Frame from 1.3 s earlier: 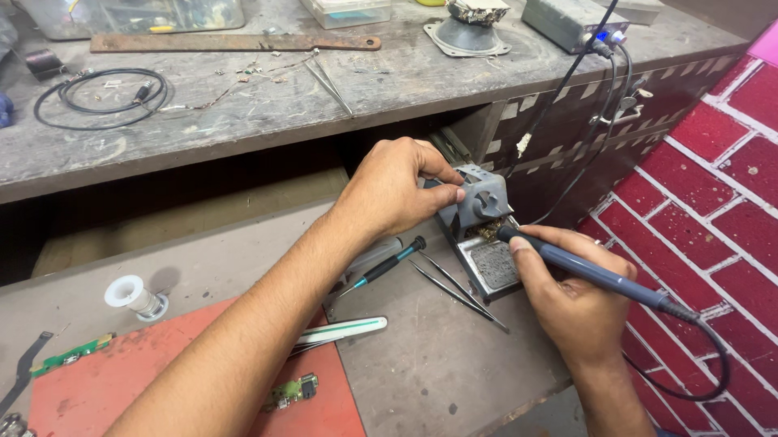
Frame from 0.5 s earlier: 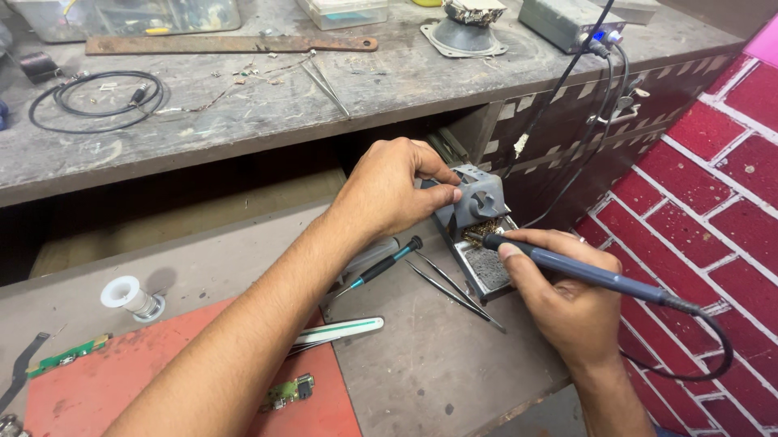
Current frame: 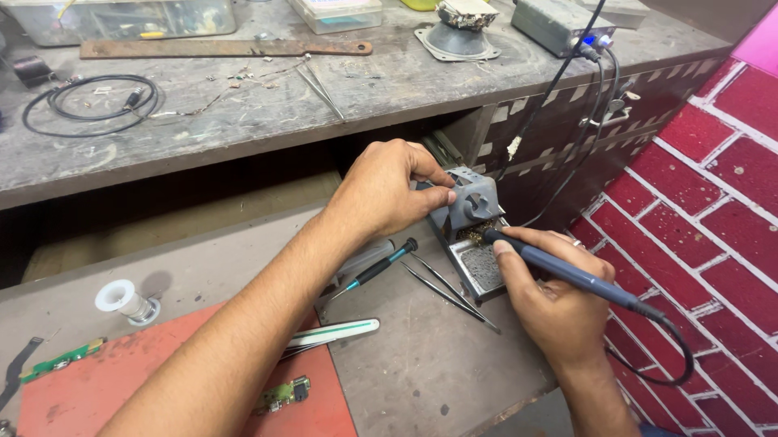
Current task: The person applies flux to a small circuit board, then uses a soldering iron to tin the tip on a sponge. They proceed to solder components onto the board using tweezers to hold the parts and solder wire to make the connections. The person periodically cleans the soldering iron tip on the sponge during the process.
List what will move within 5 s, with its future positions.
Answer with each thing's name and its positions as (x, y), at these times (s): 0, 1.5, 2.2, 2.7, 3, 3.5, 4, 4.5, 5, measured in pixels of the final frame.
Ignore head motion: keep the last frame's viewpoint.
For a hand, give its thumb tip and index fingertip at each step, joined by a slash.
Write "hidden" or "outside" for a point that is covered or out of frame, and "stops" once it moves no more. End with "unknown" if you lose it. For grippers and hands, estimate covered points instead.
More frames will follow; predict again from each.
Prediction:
blue-grey soldering iron: (557, 267) (554, 272) (547, 279) (552, 271) (564, 268) (603, 265) (590, 263) (560, 267) (561, 266)
right hand: (502, 246)/(506, 229) (498, 251)/(500, 230) (496, 249)/(501, 229) (497, 253)/(497, 232) (509, 247)/(511, 232) (547, 243)/(539, 237) (537, 247)/(529, 229) (506, 240)/(510, 231) (501, 242)/(499, 232)

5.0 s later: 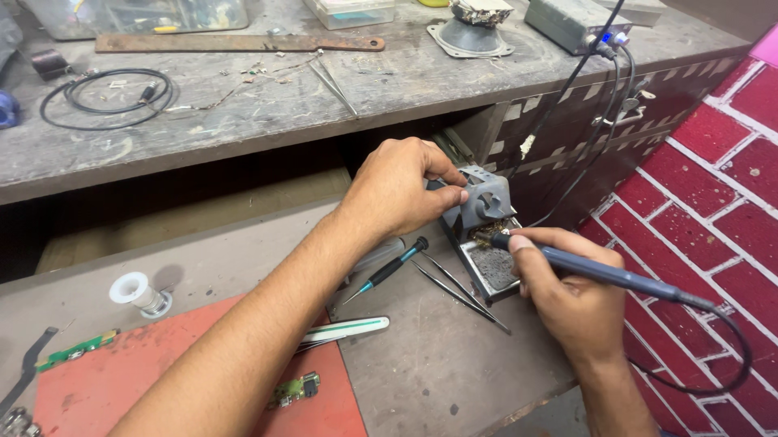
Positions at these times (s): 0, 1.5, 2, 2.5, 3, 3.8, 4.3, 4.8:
blue-grey soldering iron: (579, 266) (498, 364) (452, 366) (518, 338) (406, 405) (414, 403) (408, 405) outside
dark metal tweezers with holes in the handle: (306, 347) (306, 347) (307, 350) (305, 289) (258, 318) (245, 415) stops
left hand: (463, 198)/(461, 182) (217, 389)/(229, 374) (214, 398)/(232, 368) (199, 376)/(228, 321) (194, 375)/(199, 360) outside/(208, 414) outside/(216, 414) outside/(214, 419)
right hand: (517, 241)/(514, 230) (452, 336)/(420, 327) (392, 363)/(382, 332) (456, 324)/(456, 304) (350, 388)/(351, 373) (361, 397)/(360, 378) (354, 407)/(354, 382) (324, 433)/(321, 413)

